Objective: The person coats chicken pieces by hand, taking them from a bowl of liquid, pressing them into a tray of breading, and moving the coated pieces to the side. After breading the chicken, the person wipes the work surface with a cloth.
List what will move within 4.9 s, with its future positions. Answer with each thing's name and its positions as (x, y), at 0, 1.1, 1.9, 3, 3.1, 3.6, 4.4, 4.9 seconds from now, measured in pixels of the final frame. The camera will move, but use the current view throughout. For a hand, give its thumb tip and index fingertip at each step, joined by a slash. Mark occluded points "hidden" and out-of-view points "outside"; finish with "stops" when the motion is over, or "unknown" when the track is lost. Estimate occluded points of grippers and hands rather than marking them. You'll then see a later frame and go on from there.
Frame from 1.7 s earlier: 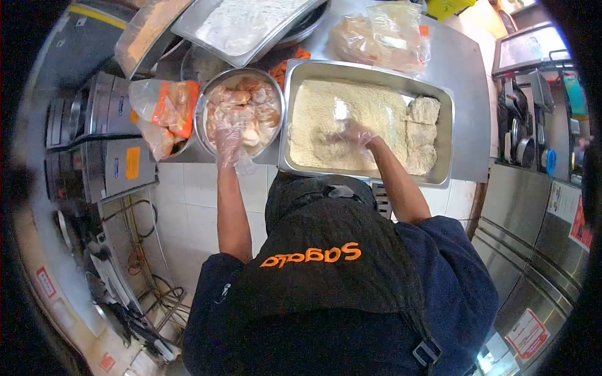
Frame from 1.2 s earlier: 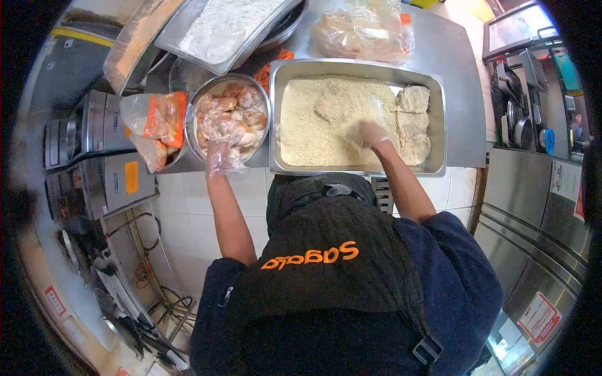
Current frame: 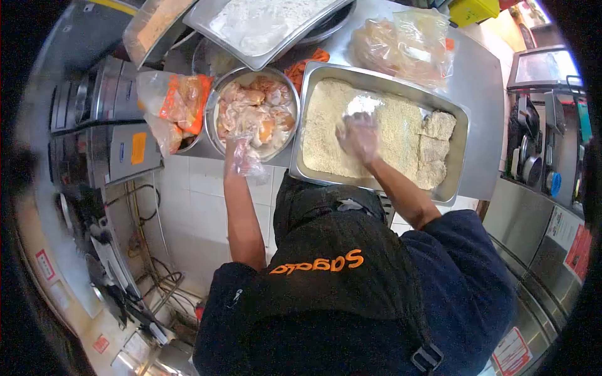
chicken piece: (356, 137) (378, 137) (437, 150) stops
chicken piece: hidden hidden hidden (341, 102) (346, 116) (347, 127) stops
left hand: (248, 128)/(247, 118) (249, 122)/(246, 111) (246, 124)/(245, 114) (358, 121)/(356, 112) (360, 133)/(359, 124) (263, 135)/(253, 126) (259, 119)/(263, 119) (259, 127)/(257, 117)
right hand: (341, 122)/(350, 111) (377, 142)/(384, 137) (399, 124)/(407, 120) (390, 117)/(397, 113) (388, 120)/(393, 116) (370, 162)/(377, 165) (318, 103)/(323, 103) (335, 117)/(338, 104)

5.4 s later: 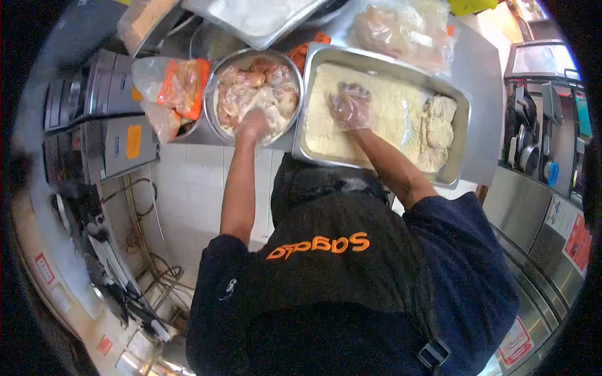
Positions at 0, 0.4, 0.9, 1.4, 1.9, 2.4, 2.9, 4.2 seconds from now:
chicken piece: (348, 105) (362, 131) (364, 94) (369, 102) (365, 110) (360, 118) (371, 112) (371, 103)
left hand: (268, 127)/(262, 123) (258, 123)/(254, 113) (249, 101)/(249, 84) (263, 114)/(251, 109) (254, 104)/(252, 97) (248, 104)/(245, 96) (291, 56)/(290, 46) (233, 97)/(237, 92)
right hand: (334, 103)/(345, 89) (353, 134)/(362, 128) (375, 101)/(379, 93) (355, 126)/(354, 125) (354, 84)/(362, 97) (344, 104)/(351, 99) (361, 102)/(369, 96) (365, 148)/(369, 141)

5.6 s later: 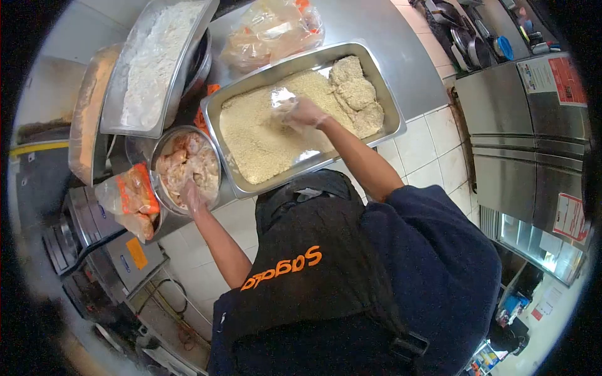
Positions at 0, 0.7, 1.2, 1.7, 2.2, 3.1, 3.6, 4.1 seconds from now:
chicken piece: (286, 110) (363, 121) stops
chicken piece: hidden (174, 181) (158, 176) (226, 128) (245, 137) stops
left hand: (189, 178)/(191, 178) (175, 182)/(172, 177) (169, 182)/(163, 173) (223, 139)/(220, 129) (163, 175)/(166, 162) (176, 167)/(178, 158) (209, 162)/(208, 161) (202, 166)/(204, 163)
right hand: (283, 117)/(288, 111) (364, 98)/(368, 95) (239, 150)/(234, 136) (287, 98)/(293, 93) (259, 123)/(255, 118) (221, 178)/(224, 170) (287, 119)/(286, 112) (283, 140)/(288, 137)

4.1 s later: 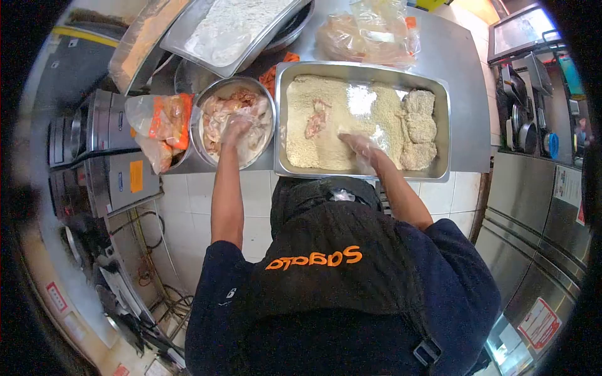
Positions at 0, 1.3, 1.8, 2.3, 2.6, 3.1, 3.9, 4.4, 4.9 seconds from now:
chicken piece: (317, 118) (321, 108) (327, 138) (337, 125) (331, 110) (330, 109) (330, 107) (336, 123) (339, 109)
left hand: (249, 125)/(251, 123) (230, 131)/(230, 128) (234, 135)/(232, 128) (237, 129)/(237, 123) (233, 135)/(232, 129) (226, 138)/(226, 130) (223, 136)/(226, 130) (226, 120)/(234, 114) (228, 125)/(229, 122)
right hand: (343, 139)/(346, 137) (307, 105)/(314, 89) (323, 138)/(328, 129) (336, 133)/(342, 123) (329, 151)/(335, 143) (323, 105)/(325, 101) (317, 102)/(324, 94) (324, 120)/(339, 107) (336, 118)/(340, 113)

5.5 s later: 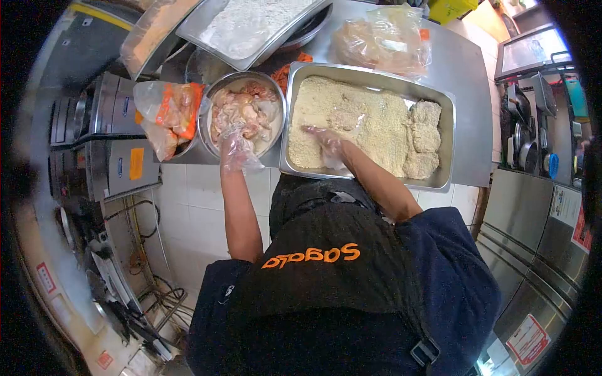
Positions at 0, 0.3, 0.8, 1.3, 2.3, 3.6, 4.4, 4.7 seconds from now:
chicken piece: (345, 117) (345, 115) (344, 113) (352, 123) (425, 109) stops
left hand: (238, 122)/(241, 118) (242, 135)/(244, 126) (249, 127)/(240, 116) (241, 122)/(234, 114) (224, 125)/(220, 119) (301, 116)/(304, 107) (256, 142)/(253, 142) (252, 139)/(251, 138)
right hand: (305, 131)/(307, 133) (334, 105)/(336, 108) (331, 113)/(337, 103) (343, 128)/(351, 121) (381, 110)/(392, 106) (371, 105)/(372, 103) (353, 127)/(352, 124) (338, 89)/(344, 89)

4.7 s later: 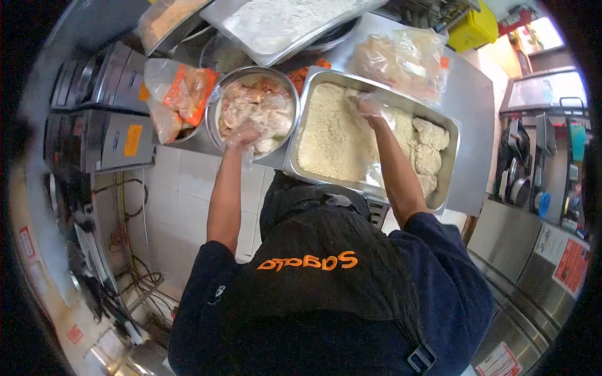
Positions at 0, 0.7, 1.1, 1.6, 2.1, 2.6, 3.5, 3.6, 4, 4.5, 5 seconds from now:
chicken piece: (343, 128) (345, 135) (343, 119) (351, 128) (350, 128) (349, 129) (337, 140) (339, 135) (348, 120) (349, 124) hidden
left hand: (257, 136)/(256, 134) (246, 132)/(241, 123) (248, 130)/(244, 122) (251, 130)/(247, 123) (250, 133)/(246, 125) (246, 131)/(242, 124) (239, 136)/(235, 127) (239, 137)/(235, 128) (242, 127)/(243, 122) (244, 116)/(252, 114) (235, 121)/(238, 115)
right hand: (351, 101)/(357, 102) (329, 125)/(336, 117) (332, 105)/(342, 101) (335, 113)/(344, 105) (326, 106)/(342, 95) (330, 116)/(342, 105) (328, 109)/(339, 97) (337, 131)/(345, 114) (346, 132)/(352, 121) (337, 157)/(335, 150) (342, 111)/(341, 105)

